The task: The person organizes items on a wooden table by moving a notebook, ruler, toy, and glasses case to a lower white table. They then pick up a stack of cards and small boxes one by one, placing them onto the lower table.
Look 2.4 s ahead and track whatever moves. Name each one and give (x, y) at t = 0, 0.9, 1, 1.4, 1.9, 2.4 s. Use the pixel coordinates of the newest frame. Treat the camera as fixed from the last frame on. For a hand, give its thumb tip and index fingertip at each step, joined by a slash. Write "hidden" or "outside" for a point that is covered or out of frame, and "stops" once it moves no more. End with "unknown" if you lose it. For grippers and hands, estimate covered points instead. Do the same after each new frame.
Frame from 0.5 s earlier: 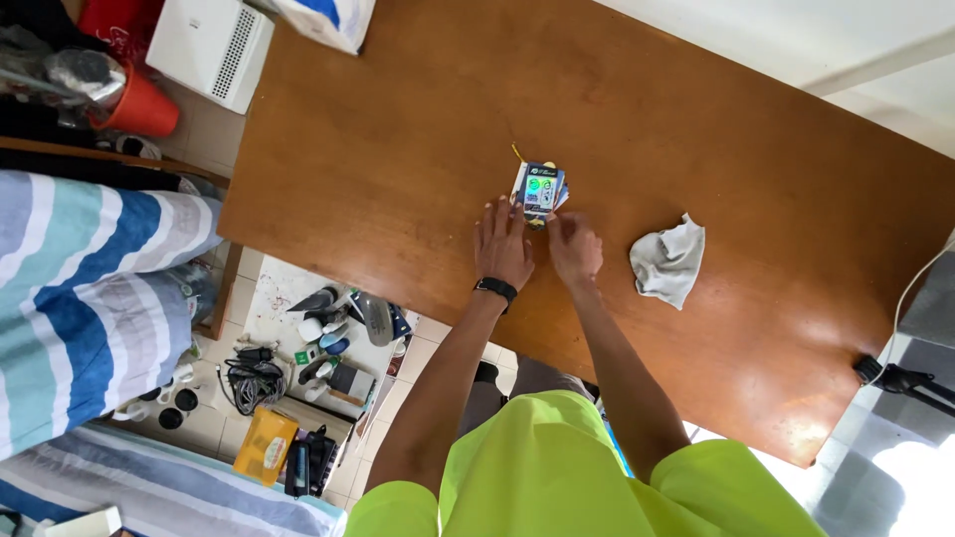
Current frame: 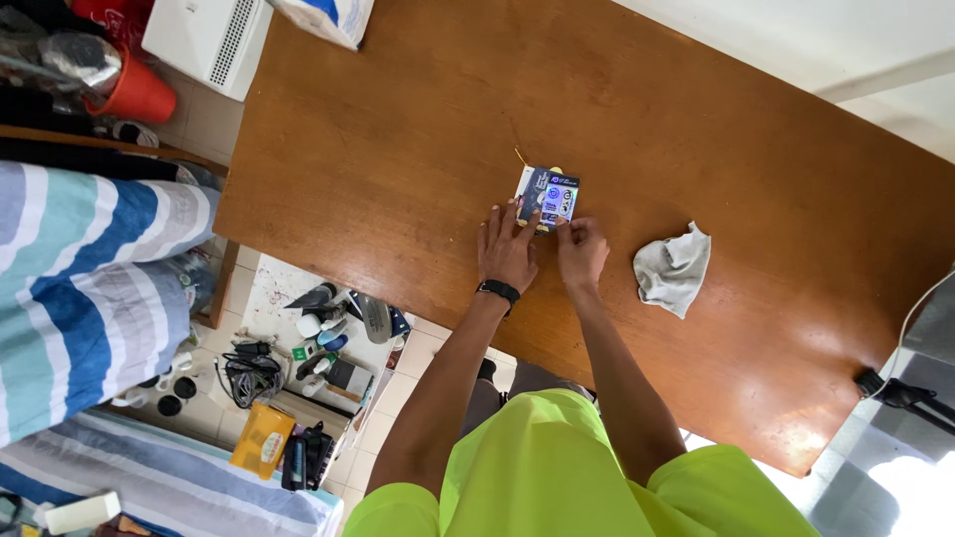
small black card with shiny printed icons: (560, 200) (360, 389) (350, 399) (349, 380) stops
left hand: (530, 247)/(538, 213) (378, 407)/(356, 391) (367, 417)/(345, 404) (367, 436)/(357, 422) (359, 437)/(355, 420) (429, 359)/(429, 343)
right hand: (561, 219)/(568, 224) (373, 395)/(381, 391) (363, 401)/(369, 398) (360, 378)/(364, 375) (363, 398)/(360, 397) (466, 338)/(463, 333)

